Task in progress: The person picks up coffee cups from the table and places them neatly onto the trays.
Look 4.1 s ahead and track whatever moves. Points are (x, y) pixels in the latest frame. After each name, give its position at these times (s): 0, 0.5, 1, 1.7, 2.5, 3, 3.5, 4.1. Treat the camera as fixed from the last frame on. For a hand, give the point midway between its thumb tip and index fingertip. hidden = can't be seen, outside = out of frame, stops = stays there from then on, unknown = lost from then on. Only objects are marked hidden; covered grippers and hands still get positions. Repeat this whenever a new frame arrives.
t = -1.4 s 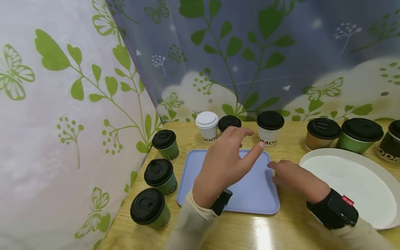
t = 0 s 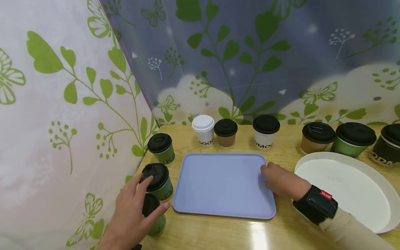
green paper coffee cup with black lid: (152, 214) (152, 214) (151, 213) (151, 214) (158, 211) (167, 207) (177, 199) (183, 189)
left hand: (163, 186) (159, 192) (160, 199) (157, 202) (167, 200) (175, 197) (183, 191) (188, 182)

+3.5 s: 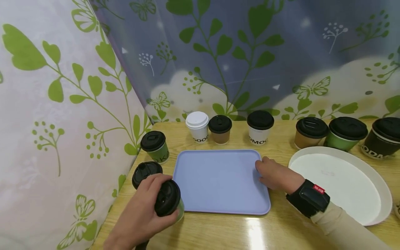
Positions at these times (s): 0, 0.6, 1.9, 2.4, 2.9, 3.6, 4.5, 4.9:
green paper coffee cup with black lid: (169, 201) (175, 191) (181, 182) (184, 177) (185, 174) (187, 171) (185, 165) (185, 163)
left hand: (177, 190) (182, 181) (188, 172) (191, 168) (191, 164) (192, 161) (191, 155) (191, 152)

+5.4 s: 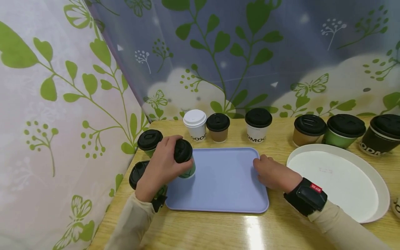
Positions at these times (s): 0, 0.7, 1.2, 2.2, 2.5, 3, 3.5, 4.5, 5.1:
green paper coffee cup with black lid: (183, 158) (184, 155) (183, 153) (183, 152) stops
left hand: (188, 147) (188, 144) (187, 143) stops

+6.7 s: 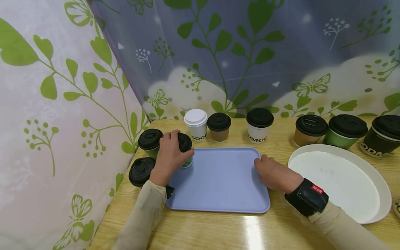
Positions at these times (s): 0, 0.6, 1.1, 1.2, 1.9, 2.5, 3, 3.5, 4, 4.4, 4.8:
left hand: (187, 139) (188, 139) (188, 139) (187, 139) (187, 138) (187, 137) (188, 134) (164, 143) (152, 156) (157, 160) (156, 162)

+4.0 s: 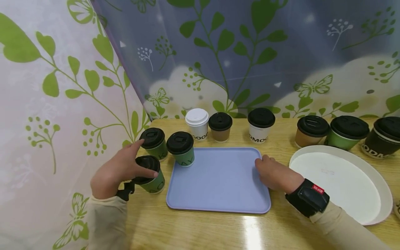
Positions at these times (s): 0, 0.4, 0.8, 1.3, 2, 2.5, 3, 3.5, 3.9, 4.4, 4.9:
green paper coffee cup with black lid: (149, 175) (149, 175) (150, 175) (151, 174) (151, 173) (154, 172) (157, 170) (160, 170) (169, 174) (175, 176) (177, 180)
left hand: (153, 155) (158, 159) (157, 161) (158, 163) (158, 163) (159, 162) (162, 162) (165, 163) (173, 167) (179, 170) (181, 172)

